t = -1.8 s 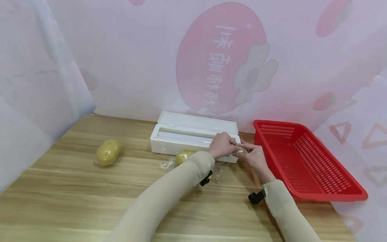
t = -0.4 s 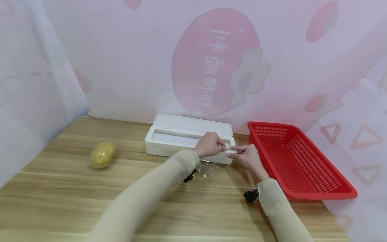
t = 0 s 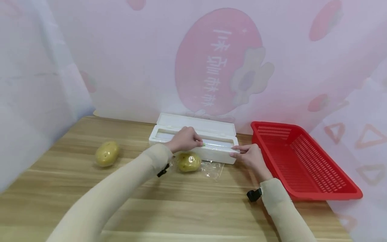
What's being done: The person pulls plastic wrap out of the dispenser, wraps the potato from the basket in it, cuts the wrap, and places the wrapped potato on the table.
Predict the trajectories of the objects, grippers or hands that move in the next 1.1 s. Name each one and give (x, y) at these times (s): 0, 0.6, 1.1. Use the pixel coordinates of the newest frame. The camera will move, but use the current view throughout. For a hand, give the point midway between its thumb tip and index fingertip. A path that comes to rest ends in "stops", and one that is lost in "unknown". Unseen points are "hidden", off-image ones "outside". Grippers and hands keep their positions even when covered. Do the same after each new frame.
green slide cutter: (203, 145) (164, 139) (160, 138)
left hand: (197, 145) (156, 140) (153, 139)

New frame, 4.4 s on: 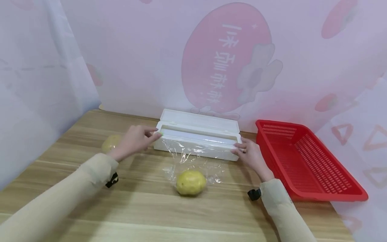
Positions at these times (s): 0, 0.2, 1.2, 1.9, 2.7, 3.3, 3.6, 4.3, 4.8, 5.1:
sheet of clear plastic wrap: (193, 165) (196, 167) (192, 168) (193, 167) (191, 168) (191, 170) (190, 170) (188, 172) stops
left hand: (154, 133) (156, 133) (157, 143) (157, 148) (156, 150) (145, 152) (145, 154) (140, 157) (140, 159) (147, 162)
right hand: (226, 147) (225, 147) (226, 151) (225, 149) (220, 152) (216, 156) (211, 157) (209, 164) stops

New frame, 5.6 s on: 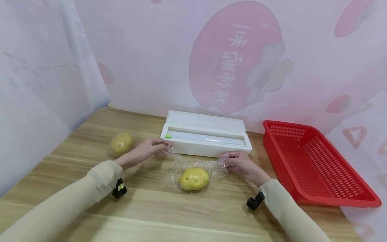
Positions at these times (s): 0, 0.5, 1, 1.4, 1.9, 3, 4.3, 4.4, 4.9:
sheet of clear plastic wrap: (195, 170) (197, 170) (195, 168) (196, 168) (196, 168) (194, 175) (193, 180) stops
left hand: (165, 145) (165, 147) (162, 146) (161, 147) (164, 144) (157, 163) (158, 185) stops
right hand: (214, 160) (216, 160) (215, 159) (215, 158) (216, 156) (223, 169) (212, 183) stops

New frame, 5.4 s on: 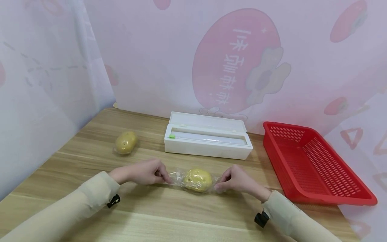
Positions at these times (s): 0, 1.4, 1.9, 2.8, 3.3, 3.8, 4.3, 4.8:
sheet of clear plastic wrap: (195, 180) (202, 182) (196, 192) (195, 190) (194, 191) (194, 191) (197, 187) (199, 177)
left hand: (161, 182) (184, 175) (187, 172) (184, 163) (178, 197) (180, 196) (187, 194) (189, 181)
right hand: (210, 187) (196, 170) (195, 172) (205, 164) (196, 200) (193, 196) (196, 186) (192, 185)

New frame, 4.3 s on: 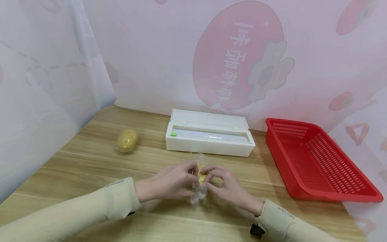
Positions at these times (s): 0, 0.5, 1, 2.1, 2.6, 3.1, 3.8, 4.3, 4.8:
sheet of clear plastic wrap: (199, 185) (201, 176) (202, 174) (201, 174) (201, 174) (202, 174) (204, 186) (199, 188) (200, 188)
left hand: (189, 193) (191, 180) (195, 171) (194, 178) (194, 177) (193, 174) (189, 168) (189, 166) (181, 185)
right hand: (198, 185) (194, 183) (196, 171) (195, 173) (199, 170) (197, 170) (193, 172) (193, 173) (199, 188)

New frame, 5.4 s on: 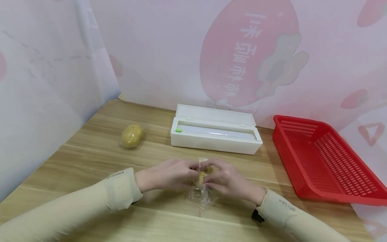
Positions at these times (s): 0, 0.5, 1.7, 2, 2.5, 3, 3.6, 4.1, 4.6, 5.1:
yellow potato: (203, 175) (202, 177) (201, 178) (202, 177) (202, 177) (202, 178) (202, 177) (204, 177) (204, 175) (206, 165)
sheet of clear plastic wrap: (201, 185) (205, 183) (204, 173) (203, 171) (203, 172) (203, 173) (204, 173) (203, 173) (204, 172) (206, 165)
left hand: (187, 185) (196, 182) (194, 173) (197, 168) (196, 167) (197, 168) (195, 171) (195, 172) (195, 168) (200, 162)
right hand: (198, 183) (197, 178) (197, 166) (197, 163) (198, 165) (197, 165) (197, 165) (197, 165) (202, 173) (203, 156)

